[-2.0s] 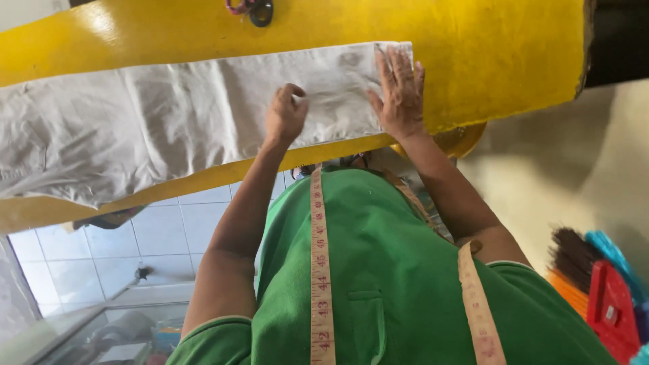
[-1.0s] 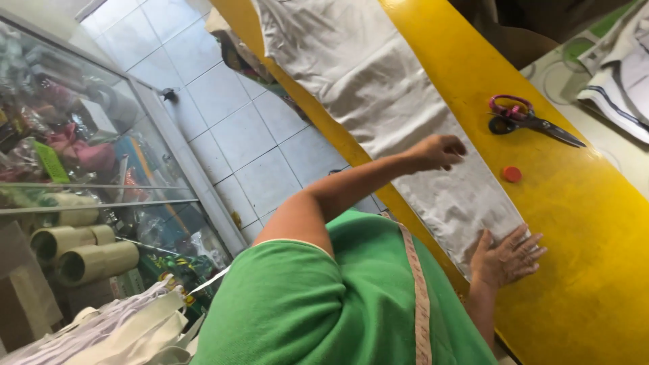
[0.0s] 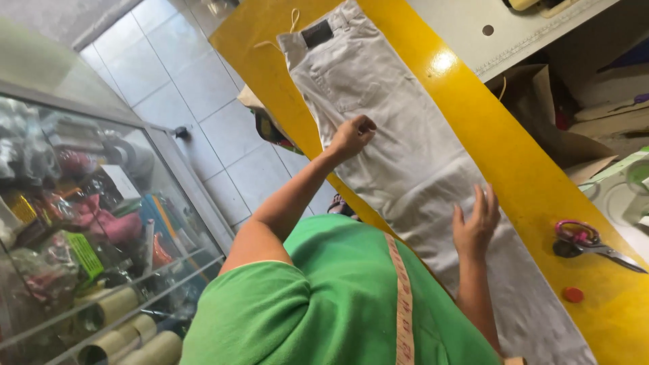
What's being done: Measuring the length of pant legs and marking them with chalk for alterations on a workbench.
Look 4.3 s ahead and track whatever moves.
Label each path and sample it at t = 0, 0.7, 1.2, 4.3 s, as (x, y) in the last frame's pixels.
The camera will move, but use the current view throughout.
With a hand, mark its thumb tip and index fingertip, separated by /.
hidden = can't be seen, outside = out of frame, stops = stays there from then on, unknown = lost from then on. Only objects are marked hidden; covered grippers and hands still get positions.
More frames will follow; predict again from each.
light grey trousers: (431, 188) (431, 188) (405, 185) outside
left hand: (373, 135)/(375, 127) (350, 72)/(350, 61) (325, 48)/(317, 39) outside
right hand: (455, 206)/(477, 185) (392, 102)/(398, 80) (342, 138)/(336, 116) unknown

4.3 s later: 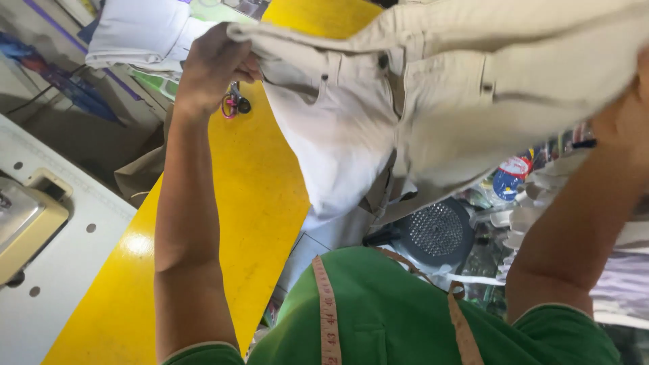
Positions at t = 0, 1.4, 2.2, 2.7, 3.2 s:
light grey trousers: (390, 142) (324, 204) (320, 206) (320, 212) (318, 216)
left hand: (242, 43)/(251, 48) (336, 153)/(347, 140) (328, 179)/(324, 151) (318, 176)/(314, 169) (320, 186)/(321, 179)

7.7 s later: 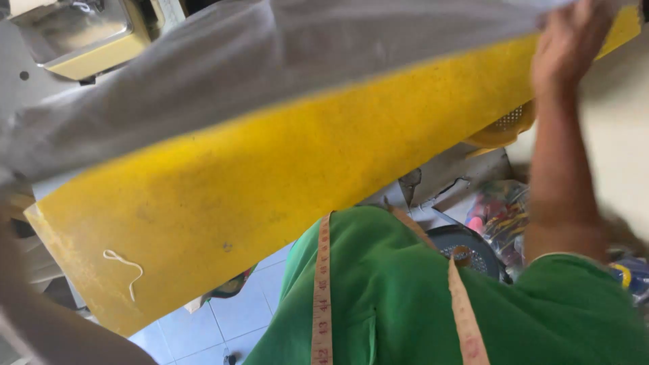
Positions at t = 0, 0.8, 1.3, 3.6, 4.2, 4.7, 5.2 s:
light grey trousers: (279, 56) (347, 126) (349, 123) (328, 140) (318, 145) (329, 141) (322, 138)
left hand: (2, 201)/(33, 218) (183, 250)/(173, 244) (185, 240)/(176, 244) unknown
right hand: (566, 20)/outside (486, 105)/(473, 97) (491, 101)/(485, 92) (505, 21)/(518, 18) (500, 31)/(505, 28) (505, 58)/(515, 62) (418, 45)/(417, 45)

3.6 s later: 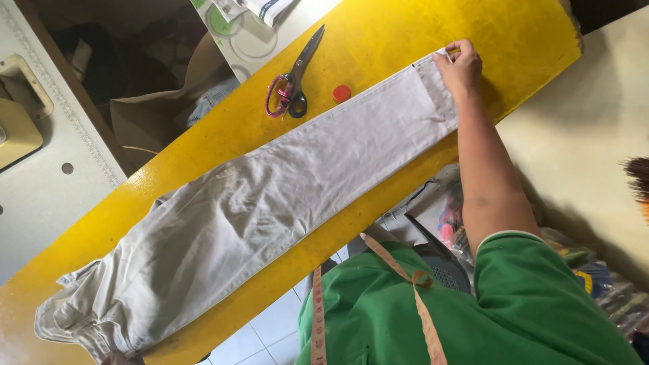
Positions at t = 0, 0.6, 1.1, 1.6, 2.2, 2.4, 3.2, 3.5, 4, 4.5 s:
light grey trousers: (269, 198) (261, 201) (267, 203) (263, 196) (230, 228) (229, 235) (227, 236) (224, 238) (226, 237) (206, 251)
right hand: (435, 54)/(448, 50) (433, 62)/(438, 58) (443, 87)/(455, 88) (340, 102)/(338, 105) (186, 238)/(167, 231) (175, 233)/(192, 222) (153, 214)/(166, 215) (152, 223)/(164, 222) (157, 247)/(157, 238) (119, 223)/(105, 222)

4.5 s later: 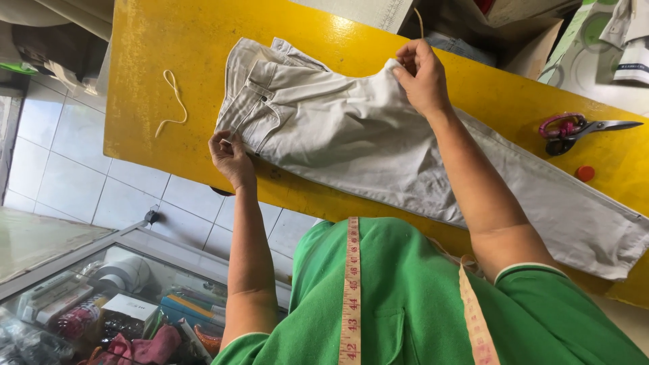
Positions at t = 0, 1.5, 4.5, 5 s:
light grey trousers: (421, 162) (407, 170) (438, 156) (441, 158)
left hand: (234, 134)/(232, 136) (228, 141)/(210, 144) (231, 100)/(206, 103) (230, 98)/(205, 73)
right hand: (397, 69)/(400, 59) (383, 70)/(387, 61) (623, 199)/(633, 195) unknown

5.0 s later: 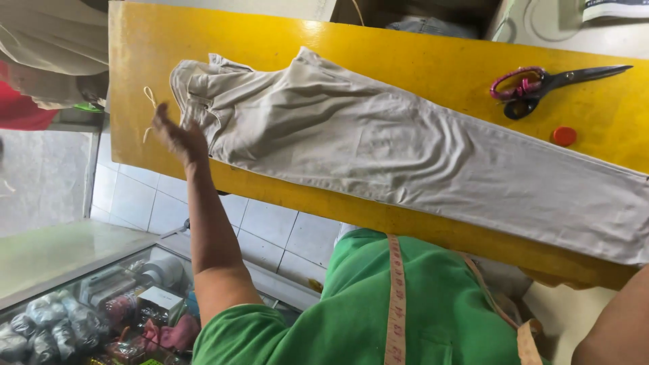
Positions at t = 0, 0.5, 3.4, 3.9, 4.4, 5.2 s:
light grey trousers: (398, 150) (405, 152) (412, 161) (411, 156) (405, 156) (410, 168)
left hand: (192, 116)/(160, 98) (303, 63)/(295, 70) (296, 80)/(302, 69) (294, 78)/(306, 71) (299, 74)/(290, 69) (298, 86)/(293, 89)

